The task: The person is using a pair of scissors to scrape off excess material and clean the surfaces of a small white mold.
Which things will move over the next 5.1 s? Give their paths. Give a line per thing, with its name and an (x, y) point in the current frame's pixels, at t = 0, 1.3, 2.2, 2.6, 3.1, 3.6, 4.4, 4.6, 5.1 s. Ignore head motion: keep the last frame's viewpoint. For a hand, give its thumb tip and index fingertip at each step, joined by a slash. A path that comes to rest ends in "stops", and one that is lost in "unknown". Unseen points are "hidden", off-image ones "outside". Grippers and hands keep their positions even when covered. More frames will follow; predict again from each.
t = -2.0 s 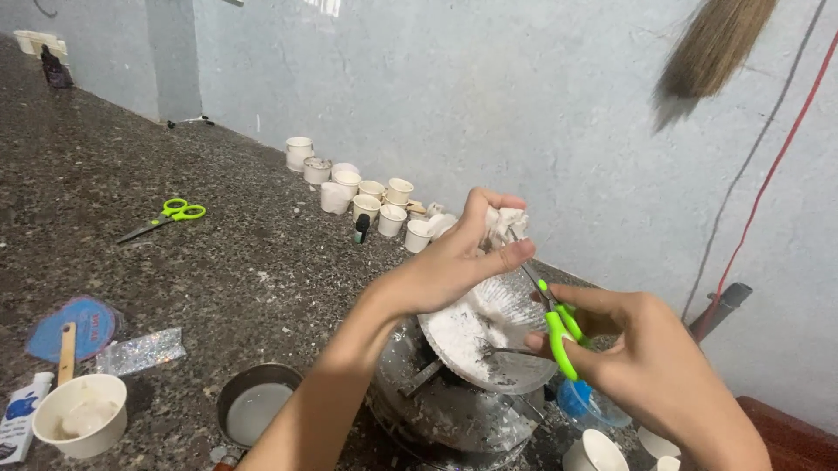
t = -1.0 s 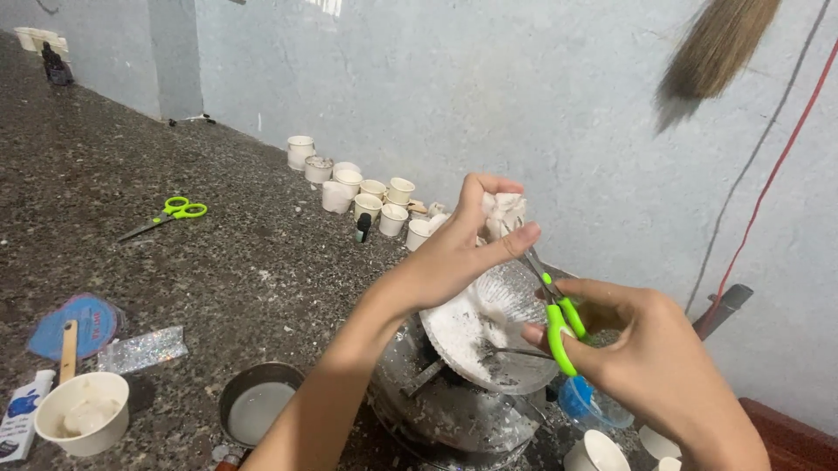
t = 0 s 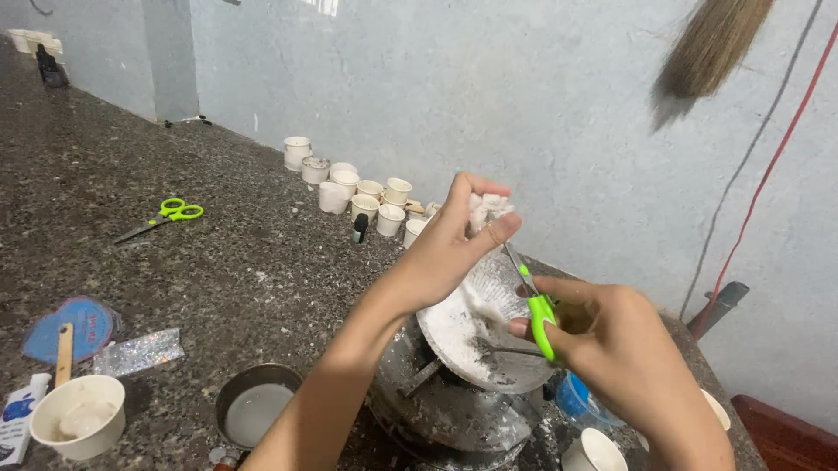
left hand: (515, 215)/(506, 198) (513, 213)/(504, 189) (522, 221)/(512, 197) (521, 230)/(505, 189) (522, 232)/(515, 190) (518, 227)/(516, 191) (517, 230)/(515, 190) (522, 229)/(517, 192) (524, 234)/(507, 209)
right hand: (515, 328)/(518, 286) (498, 326)/(511, 289) (531, 334)/(521, 292) (502, 333)/(524, 291) (500, 332)/(516, 286) (504, 333)/(515, 290) (496, 333)/(519, 287) (499, 337)/(519, 291) (501, 338)/(512, 307)

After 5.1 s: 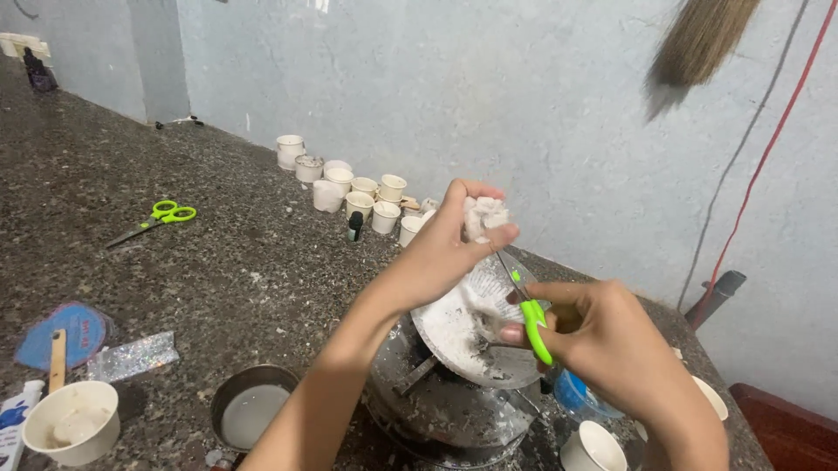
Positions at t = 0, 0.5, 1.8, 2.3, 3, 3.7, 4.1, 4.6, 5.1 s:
right hand: (497, 334)/(508, 302) (495, 336)/(517, 299) (493, 331)/(513, 306) (515, 336)/(517, 335) (494, 339)/(513, 299) (497, 337)/(517, 298) (492, 339)/(511, 307) (497, 343)/(500, 302) (488, 336)/(505, 299)

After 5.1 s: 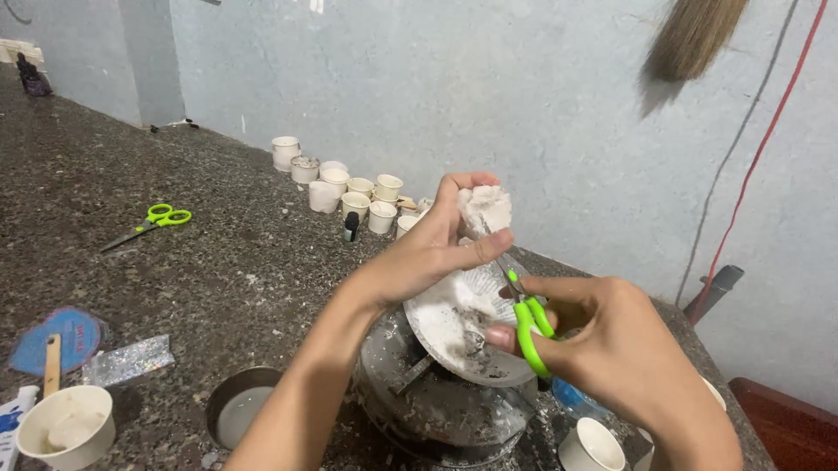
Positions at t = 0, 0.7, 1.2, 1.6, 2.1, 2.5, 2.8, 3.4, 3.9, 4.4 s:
small white mold: (484, 209) (482, 198) (490, 200) (481, 205) (500, 210) (501, 207) (519, 205) (496, 251) (489, 226) (481, 213)
green-handled scissors: (520, 296) (518, 288) (523, 287) (520, 288) (524, 300) (524, 301) (548, 302) (570, 314) (533, 316) (511, 318)
left hand: (506, 239)/(497, 186) (507, 221)/(495, 177) (506, 217)/(505, 177) (505, 213)/(496, 186) (516, 219)/(504, 191) (523, 222)/(501, 192) (555, 225)/(530, 188) (511, 285)/(520, 244) (497, 223)/(488, 204) (526, 205)/(486, 206)
right hand: (484, 334)/(501, 297) (483, 333)/(505, 289) (485, 334)/(509, 289) (488, 336)/(505, 287) (489, 335)/(509, 304) (513, 334)/(496, 298) (555, 324)/(527, 313) (570, 343)/(559, 314) (541, 350)/(535, 322) (537, 352)/(507, 313)

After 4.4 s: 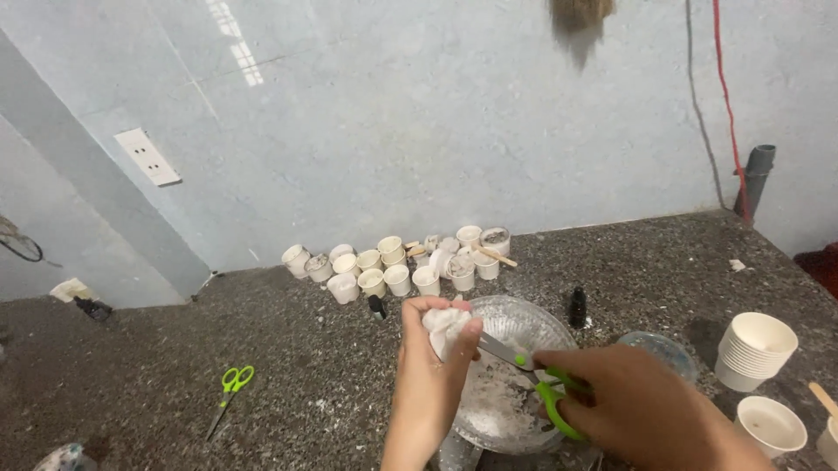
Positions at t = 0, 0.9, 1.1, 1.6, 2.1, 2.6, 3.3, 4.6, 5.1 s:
small white mold: (446, 330) (459, 327) (458, 326) (452, 333) (467, 336) (453, 333) (438, 322) (444, 325) (451, 325)
green-handled scissors: (532, 372) (518, 372) (516, 372) (522, 370) (528, 375) (519, 369) (510, 360) stops
left hand: (476, 315)/(453, 308) (496, 342)/(464, 304) (494, 340)/(462, 303) (484, 349)/(462, 311) (517, 361)/(482, 317) (497, 345)/(466, 313) (482, 323)/(445, 298) (483, 326)/(449, 300) (487, 331)/(459, 301)
right hand: (565, 399)/(528, 364) (542, 416)/(525, 370) (536, 412)/(520, 357) (545, 398)/(526, 364) (557, 415)/(533, 382) (539, 398)/(522, 363) (516, 382)/(496, 385) (520, 405)/(507, 385) (529, 402)/(518, 367)

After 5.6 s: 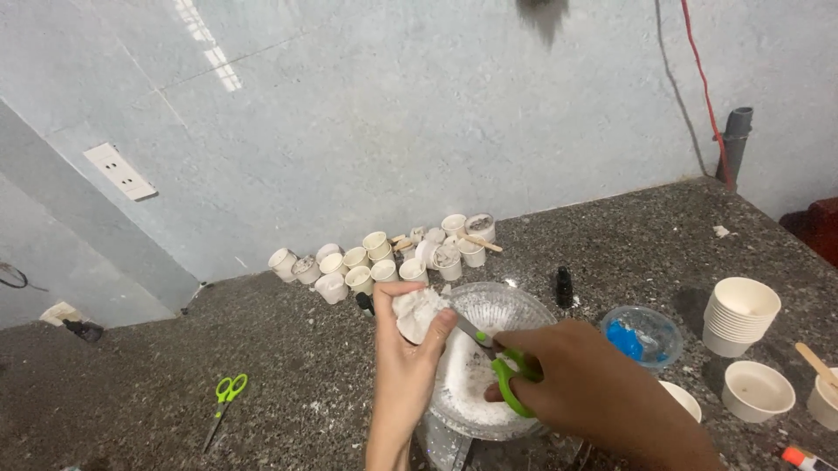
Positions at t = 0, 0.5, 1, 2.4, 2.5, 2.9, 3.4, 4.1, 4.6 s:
small white mold: (419, 314) (412, 315) (409, 309) (402, 304) (398, 303) (407, 314) (396, 294) (390, 290) (391, 281)
green-handled scissors: (492, 349) (477, 354) (472, 354) (478, 341) (480, 342) (483, 315) (486, 300) (471, 353) (467, 348)
left hand: (452, 310)/(422, 288) (446, 303)/(421, 291) (448, 310)/(413, 283) (436, 317)/(408, 272) (429, 312)/(402, 270) (375, 302)/(421, 277) (393, 298)/(381, 262) (381, 289)/(401, 276) (382, 296)/(369, 259)
right hand: (500, 379)/(509, 385) (482, 395)/(458, 389) (477, 404)/(464, 366) (478, 376)/(472, 346) (480, 370)/(478, 351) (498, 323)/(476, 310) (501, 343)/(486, 293) (500, 398)/(476, 345) (487, 402)/(469, 350)

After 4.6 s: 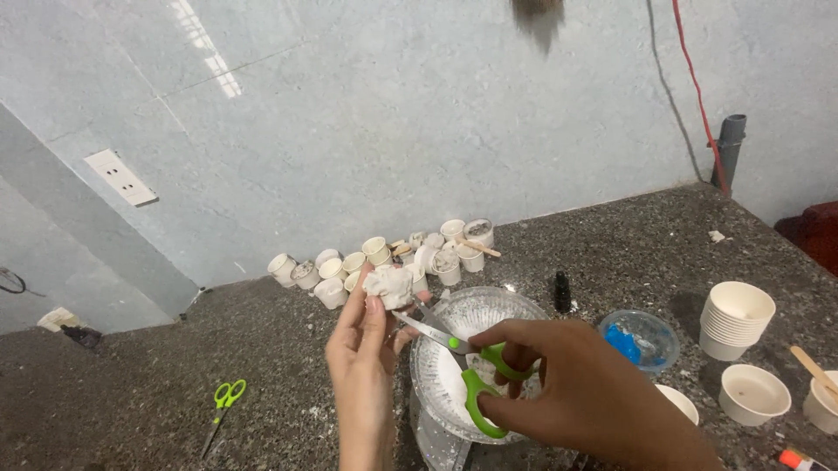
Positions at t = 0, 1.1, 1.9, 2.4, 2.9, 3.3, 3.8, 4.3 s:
small white mold: (389, 285) (406, 290) (414, 289) (409, 288) (396, 287) (404, 289) (384, 304) (398, 293)
green-handled scissors: (465, 352) (489, 348) (494, 348) (497, 348) (503, 349) (485, 355) (486, 361) (492, 347)
left hand: (381, 300)/(368, 264) (412, 304)/(391, 265) (424, 305)/(401, 272) (418, 307)/(394, 272) (378, 303)/(378, 274) (383, 298)/(390, 261) (359, 309)/(369, 255) (390, 315)/(384, 258)
right hand: (484, 405)/(467, 354) (522, 369)/(485, 343) (516, 395)/(496, 361) (525, 370)/(493, 344) (528, 389)/(509, 358) (510, 398)/(490, 360) (503, 409)/(486, 368) (511, 390)/(494, 352)

